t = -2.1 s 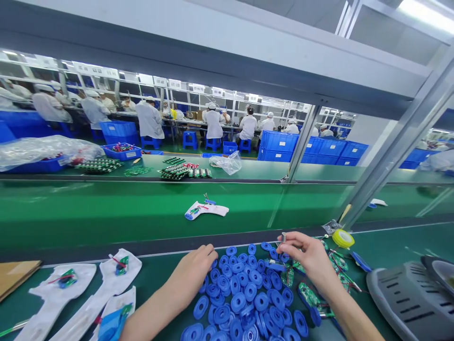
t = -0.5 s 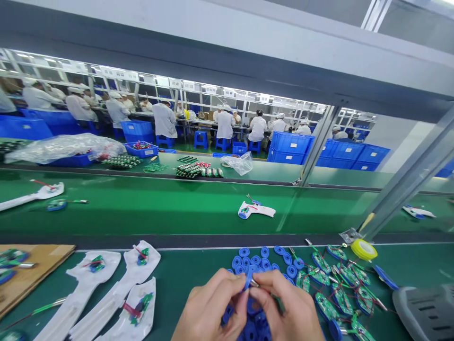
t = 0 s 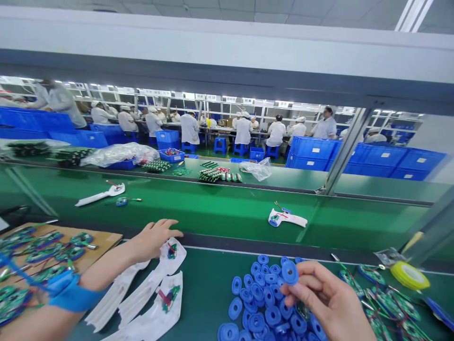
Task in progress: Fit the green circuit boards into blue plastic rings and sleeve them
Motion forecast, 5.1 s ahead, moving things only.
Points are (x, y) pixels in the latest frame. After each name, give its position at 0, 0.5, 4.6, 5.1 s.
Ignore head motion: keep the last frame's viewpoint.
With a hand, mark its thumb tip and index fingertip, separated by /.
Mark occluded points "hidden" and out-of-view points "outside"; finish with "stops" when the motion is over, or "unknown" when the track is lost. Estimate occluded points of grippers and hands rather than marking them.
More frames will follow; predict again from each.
white plastic shell with wiring: (157, 276) hidden (316, 280) (300, 273)
blue plastic ring: (289, 273) (284, 267) (270, 284) (269, 286)
green circuit board with metal sensor: (303, 308) (306, 300) (317, 297) (303, 299)
right hand: (290, 279)/(293, 279) (284, 276)/(287, 274) (291, 280)/(290, 276) (284, 278)/(273, 280)

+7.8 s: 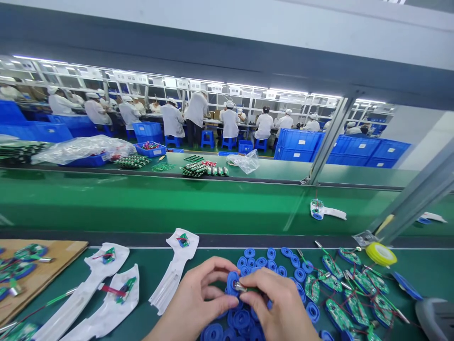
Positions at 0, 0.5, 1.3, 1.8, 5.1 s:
white plastic shell with wiring: (176, 266) (176, 266) (177, 271) (216, 280) hidden
blue plastic ring: (233, 284) (236, 290) (250, 266) (255, 259) hidden
left hand: (237, 301)/(238, 275) (237, 311)/(244, 278) (162, 250)/(185, 232) (206, 272)/(211, 242) unknown
right hand: (246, 290)/(238, 291) (251, 297)/(239, 287) (251, 273)/(252, 274) (257, 269)/(261, 270) (342, 267)/(350, 266)

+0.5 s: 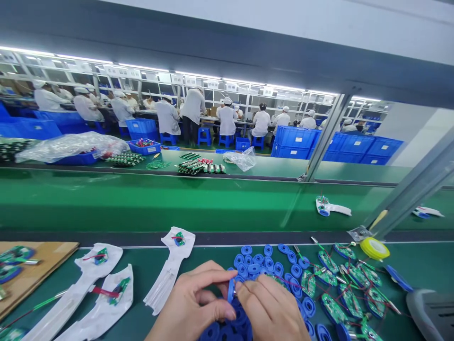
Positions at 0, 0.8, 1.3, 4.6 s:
white plastic shell with wiring: (172, 265) (172, 271) (211, 280) hidden
blue plastic ring: (232, 289) (246, 264) (251, 257) hidden
left hand: (233, 310)/(240, 277) (156, 250)/(180, 231) (201, 272)/(206, 241) unknown
right hand: (247, 295)/(234, 286) (247, 271)/(249, 272) (253, 267)/(257, 268) (338, 263)/(346, 262)

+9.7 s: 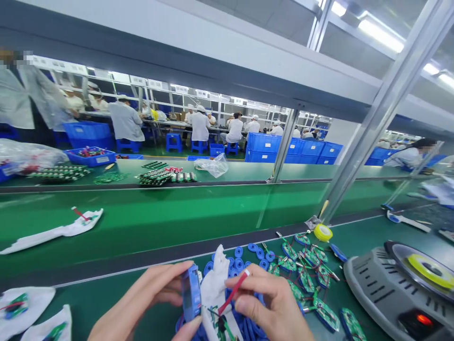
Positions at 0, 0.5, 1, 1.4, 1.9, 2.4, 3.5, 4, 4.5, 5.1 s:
white plastic shell with wiring: (215, 294) (224, 290) (222, 277) (229, 269) (226, 278) (221, 280) (316, 193) stops
green circuit board with metal sensor: hidden (206, 299) (200, 292) (203, 296) (205, 302) (204, 309) (249, 211) stops
white plastic shell with wiring: (60, 232) (60, 232) (60, 232) (60, 232) (60, 232) (60, 232) (182, 219) (140, 287) stops
green circuit board with metal sensor: hidden (34, 232) (34, 232) (34, 232) (34, 232) (34, 232) (34, 232) (34, 232) (147, 218) (230, 247)
right hand: (236, 301)/(226, 287) (228, 290)/(226, 296) (220, 300)/(220, 315) (222, 305)/(220, 315) (221, 309)/(219, 323) (222, 311)/(217, 331) (238, 233)/(234, 237) (231, 251)/(227, 258) (229, 254)/(223, 261) (232, 249)/(227, 249)

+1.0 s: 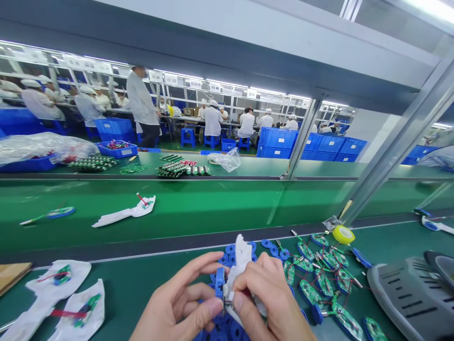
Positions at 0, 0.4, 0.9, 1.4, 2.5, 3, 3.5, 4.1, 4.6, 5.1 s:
white plastic shell with wiring: (240, 270) (246, 263) (244, 272) (238, 273) (348, 190) stops
green circuit board with metal sensor: (221, 284) (224, 289) (226, 296) (224, 302) (269, 206) stops
white plastic shell with wiring: (129, 212) (129, 212) (129, 212) (129, 212) (198, 210) (162, 272) stops
green circuit board with metal sensor: (60, 212) (60, 212) (60, 212) (60, 212) (60, 212) (60, 212) (166, 207) (260, 243) hidden hidden
blue plastic ring: hidden hidden hidden hidden hidden hidden hidden (213, 285) (213, 271) (223, 265)
right hand: (237, 293)/(238, 308) (240, 298)/(238, 308) (239, 302)/(237, 315) (239, 304)/(234, 322) (253, 228)/(248, 231) (245, 245)/(241, 251) (244, 248)/(238, 254) (247, 243)/(242, 242) (236, 265)/(233, 265) (231, 274)/(229, 281)

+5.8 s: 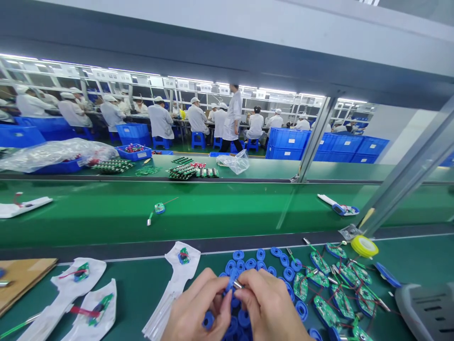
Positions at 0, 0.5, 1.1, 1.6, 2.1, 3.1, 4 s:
white plastic shell with wiring: (175, 282) (175, 282) (175, 282) (175, 282) (178, 298) (260, 303) (259, 280)
green circuit board with metal sensor: (245, 294) (269, 269) (309, 238) (364, 253) (329, 265) hidden hidden
blue plastic ring: (232, 280) (260, 240) (311, 207) (358, 209) (315, 218) (234, 296) (235, 300)
green circuit board with metal sensor: (160, 208) (166, 211) (231, 219) hidden hidden hidden hidden
left hand: (226, 293)/(234, 287) (169, 216)/(165, 213) (230, 223)/(223, 231) (267, 251)/(270, 242) (171, 267)/(185, 249) (245, 310)/(253, 268) (245, 316)/(256, 269)
right hand: (244, 285)/(238, 296) (262, 248)/(263, 249) (313, 220)/(312, 219) (360, 222)/(358, 219) (317, 234)/(315, 228) (249, 288)/(239, 288) (254, 288)/(245, 292)

